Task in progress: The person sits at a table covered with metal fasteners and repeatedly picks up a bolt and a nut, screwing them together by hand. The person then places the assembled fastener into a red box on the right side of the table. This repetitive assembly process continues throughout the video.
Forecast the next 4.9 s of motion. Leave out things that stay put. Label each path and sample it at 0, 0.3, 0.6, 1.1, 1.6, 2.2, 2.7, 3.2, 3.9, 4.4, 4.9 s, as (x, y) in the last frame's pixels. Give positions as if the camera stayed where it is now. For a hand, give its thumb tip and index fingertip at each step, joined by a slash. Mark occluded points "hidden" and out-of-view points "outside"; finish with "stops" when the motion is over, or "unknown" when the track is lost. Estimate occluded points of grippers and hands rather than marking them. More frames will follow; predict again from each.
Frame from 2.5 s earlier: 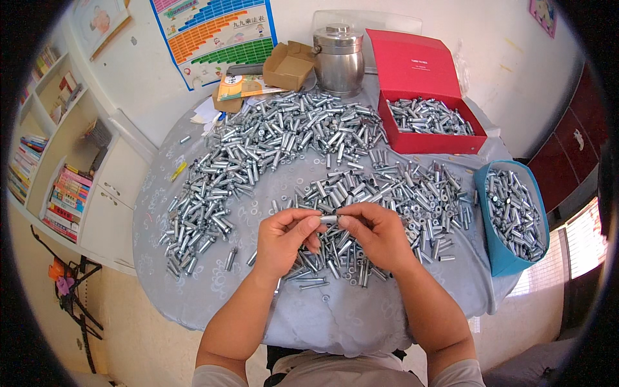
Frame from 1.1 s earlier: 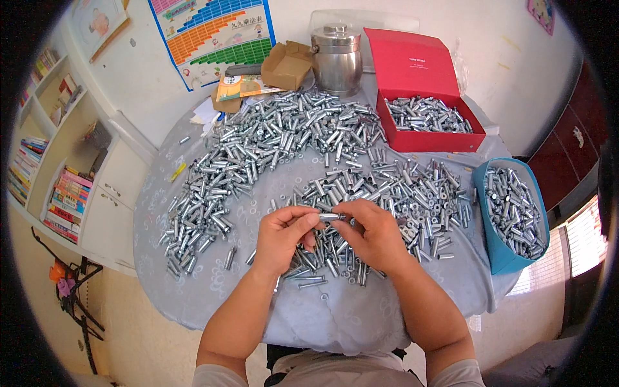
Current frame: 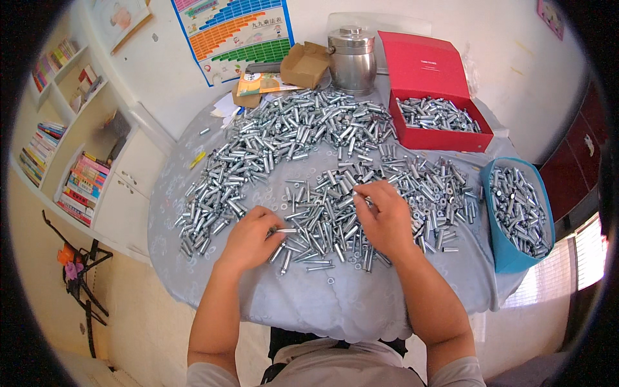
silver expansion bolt: (285, 230) (330, 214) (342, 202) (341, 203) (341, 203) (341, 202) (341, 201) (339, 200) (344, 206) hidden hidden
left hand: (282, 236)/(280, 229) (319, 211)/(320, 205) (330, 199)/(332, 194) (324, 202)/(327, 198) (326, 201)/(330, 199) (326, 201)/(329, 200) (324, 200)/(328, 199) (323, 200)/(327, 199) (333, 204)/(337, 200) (304, 191)/(303, 170) (266, 240)/(260, 234)
right hand: (359, 200)/(360, 191) (351, 206)/(350, 204) (355, 204)/(352, 204) (353, 210)/(352, 197) (352, 208)/(354, 194) (354, 211)/(355, 195) (354, 208)/(356, 192) (358, 209)/(357, 196) (353, 215)/(350, 201) (372, 193)/(375, 181) (366, 197)/(369, 185)

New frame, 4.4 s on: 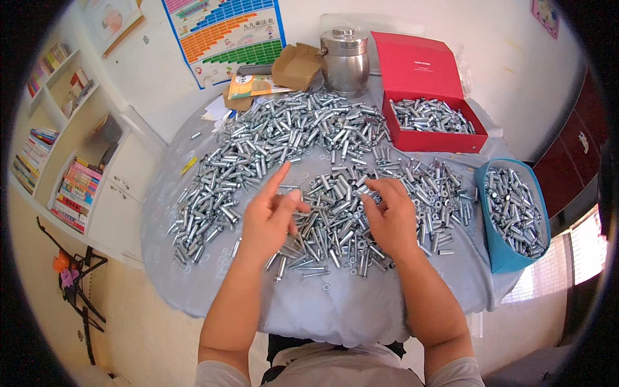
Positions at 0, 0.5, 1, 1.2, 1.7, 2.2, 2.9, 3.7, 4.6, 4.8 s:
silver expansion bolt: (261, 241) (261, 240) (343, 203) (338, 202) (339, 207) (338, 205) (338, 203) hidden hidden hidden
silver expansion bolt: (271, 260) (271, 260) hidden hidden hidden hidden hidden hidden (336, 207) (339, 209)
left hand: (298, 197)/(296, 176) (261, 246)/(254, 240) (329, 206)/(332, 199) (321, 206)/(325, 200) (324, 210)/(328, 206) (323, 208)/(327, 205) (325, 207)/(327, 203) (309, 203)/(311, 193) (328, 211)/(331, 199) (326, 209)/(330, 199)
right hand: (367, 197)/(370, 185) (361, 201)/(363, 189) (358, 202)/(355, 201) (353, 210)/(352, 199) (351, 212)/(351, 197) (352, 211)/(353, 196) (355, 211)/(354, 190) (369, 198)/(371, 185) (352, 207)/(352, 210) (356, 207)/(354, 205)

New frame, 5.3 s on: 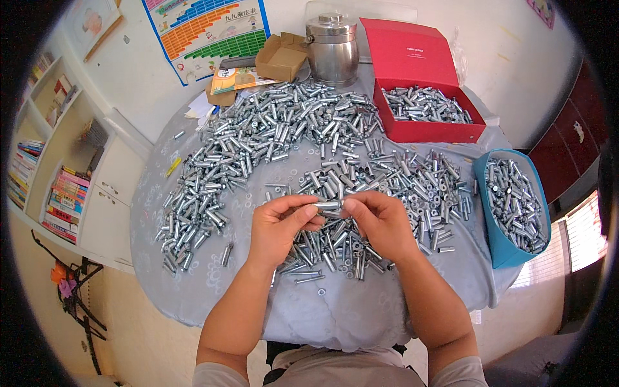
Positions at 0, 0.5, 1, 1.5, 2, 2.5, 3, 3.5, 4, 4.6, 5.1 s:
silver expansion bolt: (273, 277) (273, 277) (273, 277) (273, 277) (273, 277) (273, 277) (271, 238) (330, 203) stops
left hand: (311, 208)/(315, 199) (314, 208)/(317, 199) (311, 203)/(315, 202) (310, 202)/(313, 198) (309, 200)/(312, 194) (281, 256)/(270, 247) (272, 250)/(275, 232) (320, 206)/(316, 196) (320, 212)/(324, 201) (317, 209)/(322, 202) (316, 206)/(321, 201)
right hand: (344, 211)/(344, 196) (344, 214)/(344, 198) (349, 212)/(347, 195) (345, 215)/(344, 199) (358, 201)/(358, 188) (355, 203)/(358, 189) (349, 206)/(350, 193) (351, 202)/(346, 203) (349, 205)/(346, 207) (346, 211)/(345, 198) (347, 210)/(346, 197)

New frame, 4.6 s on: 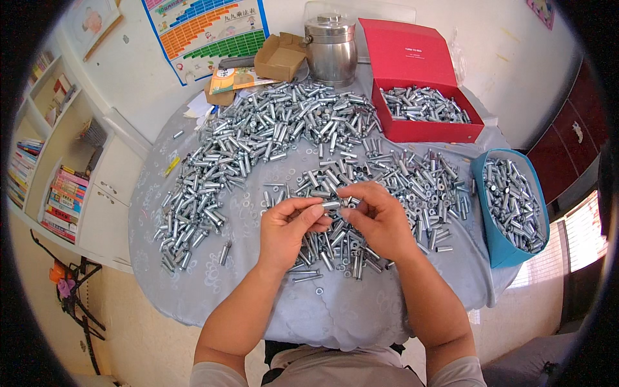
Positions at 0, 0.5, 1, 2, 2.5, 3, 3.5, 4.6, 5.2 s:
silver expansion bolt: (332, 205) (331, 204) (326, 206) (318, 202) (329, 200) hidden hidden hidden hidden
silver expansion bolt: (225, 253) (225, 253) (225, 253) (225, 253) (225, 253) (225, 253) (224, 252) (324, 193) (324, 203)
left hand: (315, 208)/(320, 201) (314, 205)/(319, 200) (307, 198)/(313, 209) (301, 194)/(306, 215) (318, 204)/(319, 198) (322, 207)/(320, 191) (233, 257)/(225, 248) (309, 193)/(312, 190) (310, 206)/(313, 202)
right hand: (344, 211)/(343, 198) (345, 210)/(344, 196) (346, 213)/(344, 200) (359, 198)/(355, 182) (342, 214)/(339, 191) (361, 195)/(362, 176) (348, 199)/(348, 187) (340, 191)/(335, 180) (338, 209)/(334, 201)

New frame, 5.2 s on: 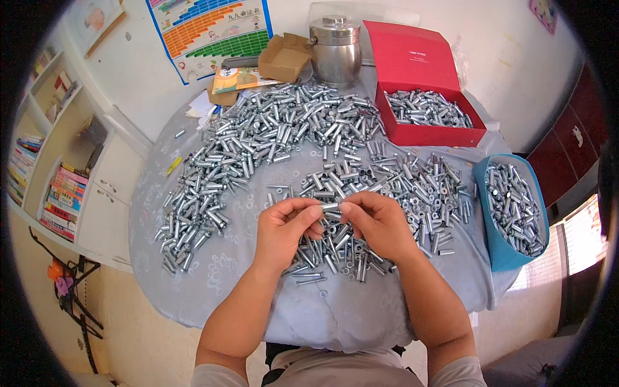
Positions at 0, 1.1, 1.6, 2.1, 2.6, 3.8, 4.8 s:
small handful of silver bolts: hidden hidden hidden hidden (195, 232) (210, 259) (242, 277)
left hand: (315, 209)/(318, 205) (306, 199)/(311, 212) (320, 211)/(321, 209) (317, 209)/(315, 200) (214, 239)/(212, 219) (215, 262)/(219, 250) (184, 234)/(169, 218)
right hand: (343, 212)/(339, 205) (348, 211)/(344, 194) (340, 219)/(337, 205) (360, 200)/(362, 185) (318, 222)/(316, 206) (235, 233)/(224, 222) (209, 228)/(190, 214)

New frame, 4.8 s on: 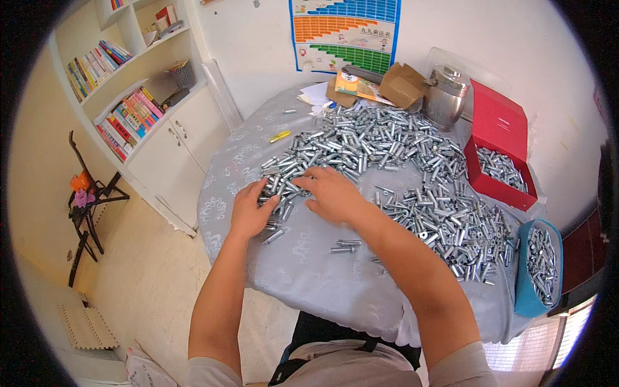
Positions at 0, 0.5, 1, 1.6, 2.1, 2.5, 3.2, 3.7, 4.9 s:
bunch of silver bolts: (280, 196) (288, 194) (329, 221) (321, 234) (326, 226) (323, 236) (336, 229) (333, 238) (364, 231)
left hand: (275, 200)/(264, 180) (285, 209)/(277, 193) (322, 242)/(321, 220) (285, 210)/(268, 193) (314, 235)/(301, 212) (274, 225)/(262, 210) (328, 217)/(322, 207) (313, 255)/(288, 212) (355, 233)/(340, 200)
right hand: (312, 201)/(298, 182) (311, 195)/(296, 184) (350, 220)/(337, 211) (298, 194)/(288, 178) (342, 216)/(332, 211) (335, 200)/(330, 192) (335, 209)/(332, 202) (356, 205)/(348, 198) (386, 240)/(390, 235)

